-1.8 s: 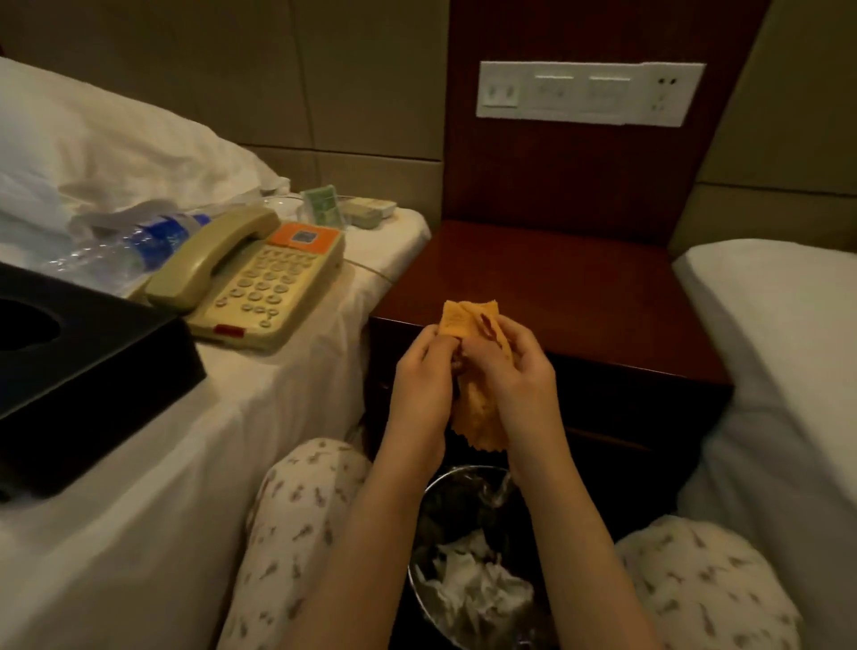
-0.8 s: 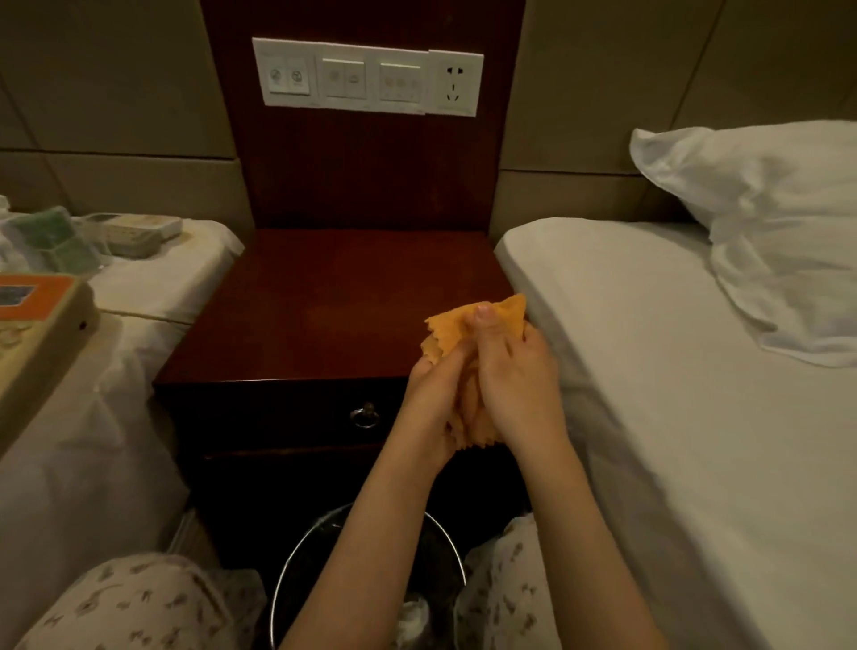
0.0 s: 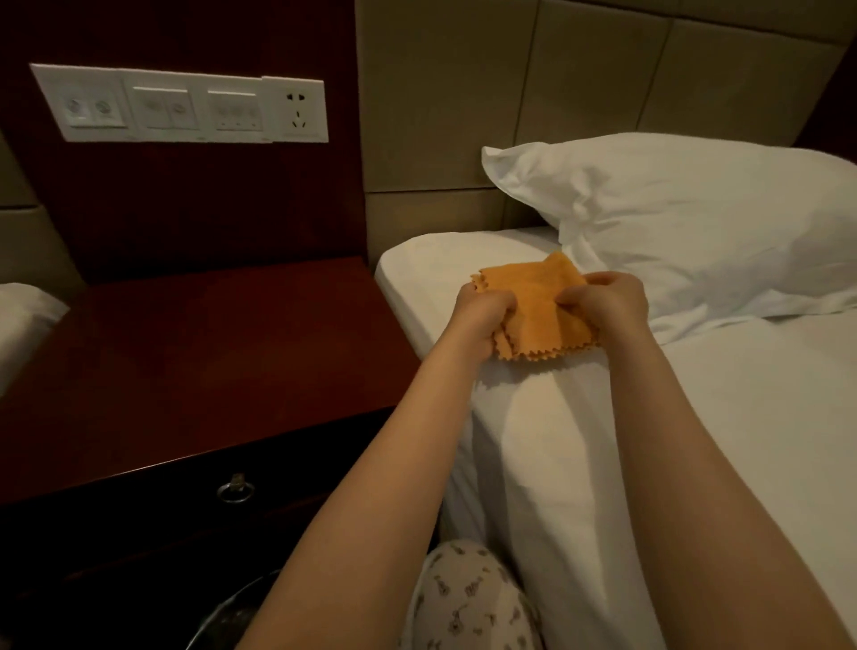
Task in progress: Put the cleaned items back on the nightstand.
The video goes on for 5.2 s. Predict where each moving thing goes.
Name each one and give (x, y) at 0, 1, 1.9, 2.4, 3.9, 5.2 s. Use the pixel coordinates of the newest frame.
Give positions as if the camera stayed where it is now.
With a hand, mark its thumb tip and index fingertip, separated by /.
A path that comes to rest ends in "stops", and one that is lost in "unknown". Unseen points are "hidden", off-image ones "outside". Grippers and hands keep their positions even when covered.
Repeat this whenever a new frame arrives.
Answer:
orange rag: (538, 311) (550, 326) hidden hidden hidden hidden
beige telephone: outside outside outside outside (113, 379) (151, 282)
left hand: (511, 306)/(502, 293) (278, 323)/(272, 305) outside outside outside (50, 325)/(72, 313)
right hand: (555, 297)/(575, 282) (321, 317)/(326, 293) outside outside (150, 381)/(158, 390) (197, 276)/(202, 284)

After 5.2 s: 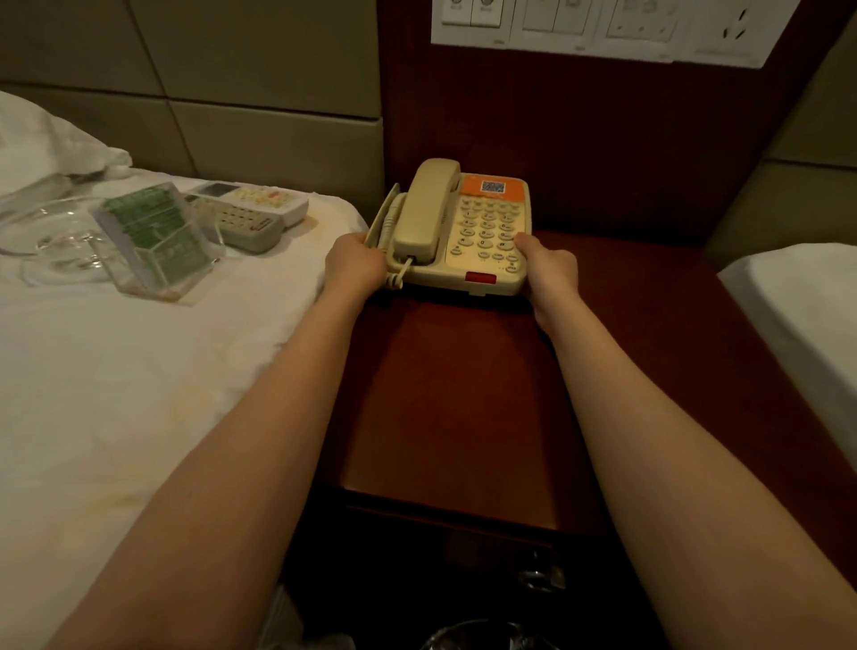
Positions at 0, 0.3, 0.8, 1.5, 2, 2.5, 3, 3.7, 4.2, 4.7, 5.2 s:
black tissue box: hidden hidden hidden hidden hidden hidden hidden hidden outside (464, 483) (672, 413)
left hand: (368, 259)/(382, 247) (365, 254)/(377, 244) (361, 262)/(365, 257) (362, 280)/(372, 263) (310, 338)/(311, 298) outside unknown
right hand: (516, 238)/(512, 248) (526, 234)/(511, 245) (525, 233)/(511, 238) (524, 250)/(521, 251) (453, 294)/(474, 268) (49, 375)/(9, 336) unknown

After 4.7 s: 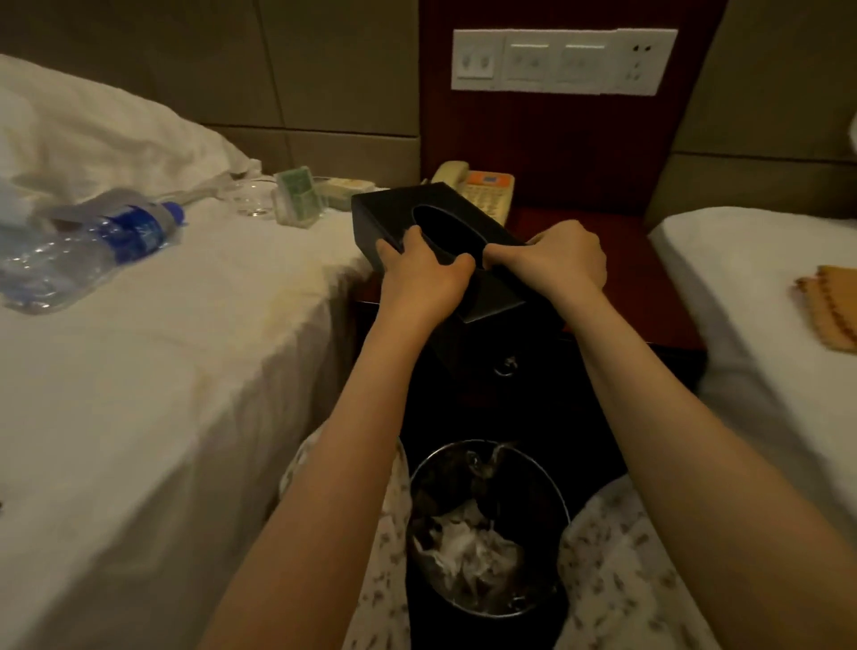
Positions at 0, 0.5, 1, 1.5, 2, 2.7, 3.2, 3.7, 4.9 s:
black tissue box: (458, 261) (565, 253) (573, 239) (556, 211) (551, 203) (552, 213) stops
left hand: (465, 246)/(415, 217) (581, 271)/(543, 234) (586, 284)/(561, 236) (554, 244)/(543, 201) (546, 231)/(538, 191) (491, 226)/(493, 201) (378, 237)/(375, 218) (257, 275)/(251, 255) outside
right hand: (475, 242)/(515, 257) (594, 256)/(615, 281) (588, 231)/(609, 247) (570, 202)/(586, 215) (564, 191)/(580, 204) (528, 199)/(539, 190) (418, 221)/(417, 220) (303, 258)/(304, 253) outside

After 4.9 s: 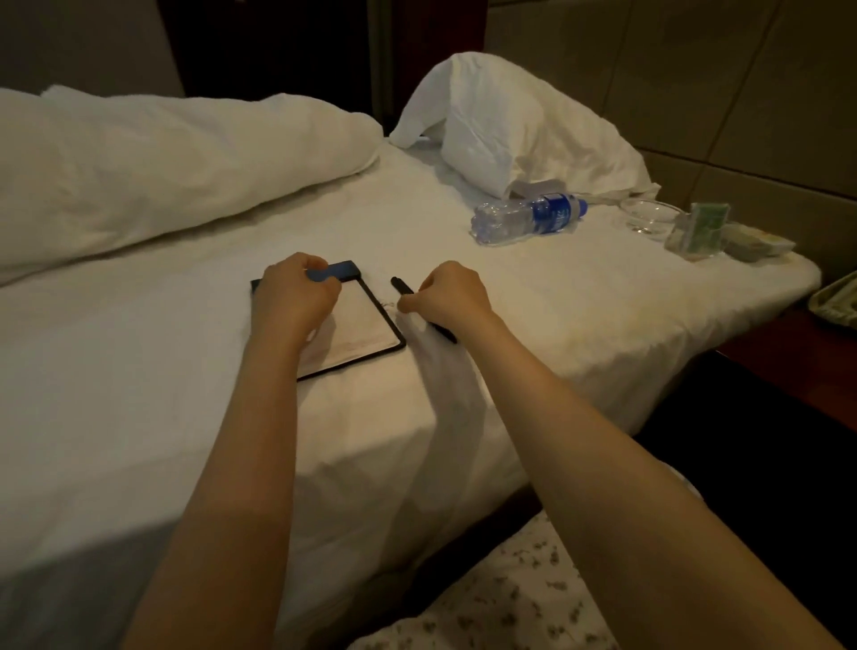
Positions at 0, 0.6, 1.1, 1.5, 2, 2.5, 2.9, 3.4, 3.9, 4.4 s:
notepad in black holder: (337, 322) (350, 319) (515, 298) (678, 327) outside outside outside outside outside outside
black pen: (423, 310) (393, 293) (555, 278) (738, 322) outside outside outside outside outside outside
left hand: (325, 276)/(324, 259) (314, 287)/(301, 270) (484, 286)/(492, 276) (665, 306)/(638, 279) outside outside outside outside outside outside
right hand: (401, 308)/(425, 310) (379, 290)/(383, 297) (540, 277)/(539, 286) (716, 315)/(703, 322) outside outside outside outside outside outside

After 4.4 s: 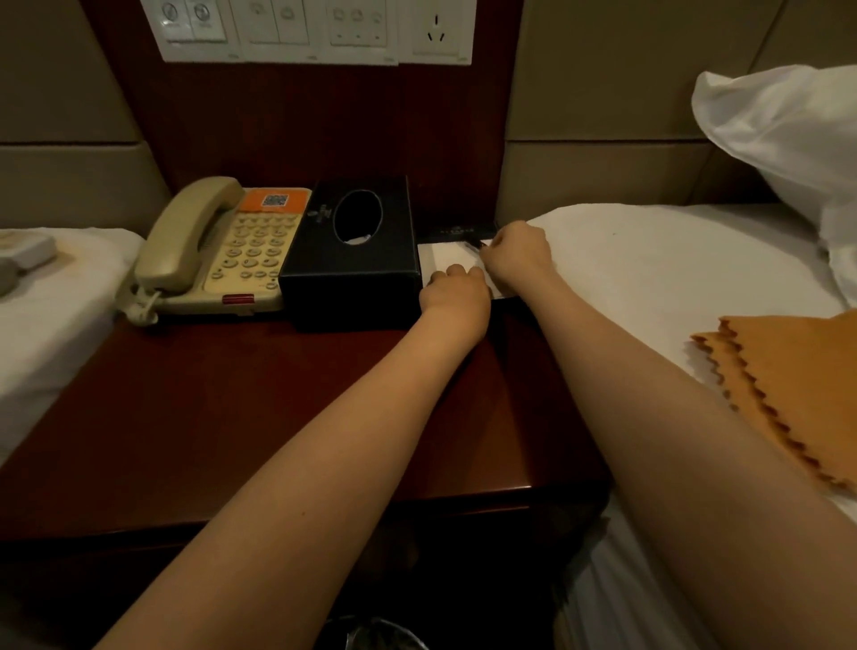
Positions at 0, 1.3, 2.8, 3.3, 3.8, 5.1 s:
notepad in black holder: (455, 261) (441, 281) stops
black pen: (475, 247) (449, 274) stops
water bottle with blue label: hidden hidden hidden outside outside (91, 315)
left hand: (464, 313)/(465, 273) (366, 290)/(400, 285) outside outside outside (172, 395)/(184, 342)
right hand: (488, 245)/(493, 255) (411, 206)/(414, 217) outside outside outside (100, 354)/(163, 289)

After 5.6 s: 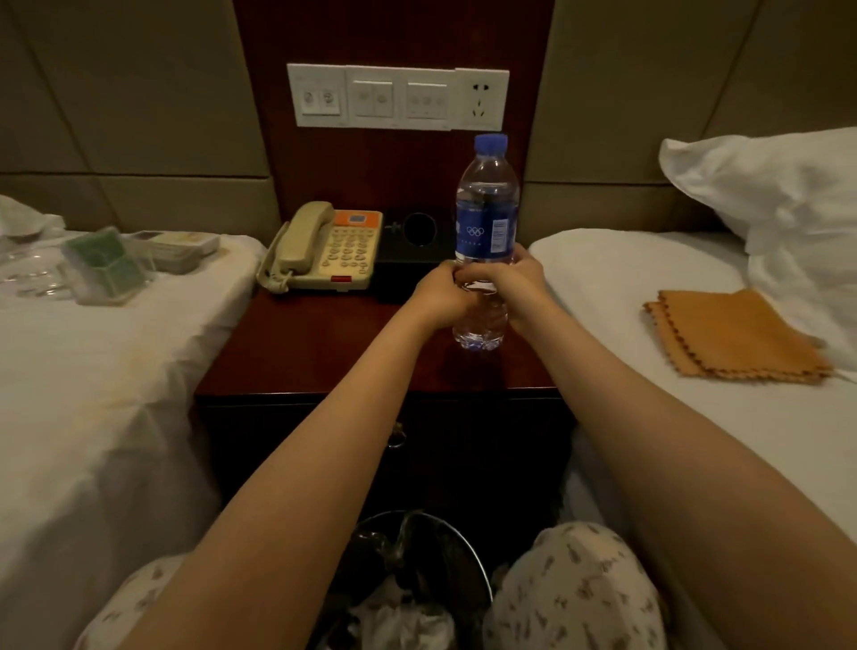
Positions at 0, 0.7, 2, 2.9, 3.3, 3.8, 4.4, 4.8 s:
water bottle with blue label: (485, 244) (539, 230) (529, 237) stops
clear glass ashtray: (32, 273) (32, 273) (32, 273) (35, 273) (33, 277) (152, 282) (362, 308) (398, 315)
clear holder with green cards: (103, 265) (103, 265) (103, 265) (115, 266) (120, 262) (246, 250) (461, 292) (479, 304)
left hand: (486, 295)/(470, 266) (522, 292)/(505, 253) (242, 280)/(244, 265) (16, 274)/(10, 289) (21, 286)/(32, 291) (119, 300)/(136, 303) (328, 316)/(339, 317) (366, 328)/(375, 324)
right hand: (455, 277)/(475, 249) (508, 268)/(531, 235) (307, 275)/(293, 263) (96, 293)/(142, 237) (97, 285)/(157, 238) (213, 266)/(282, 237) (433, 300)/(506, 288) (444, 309)/(519, 304)

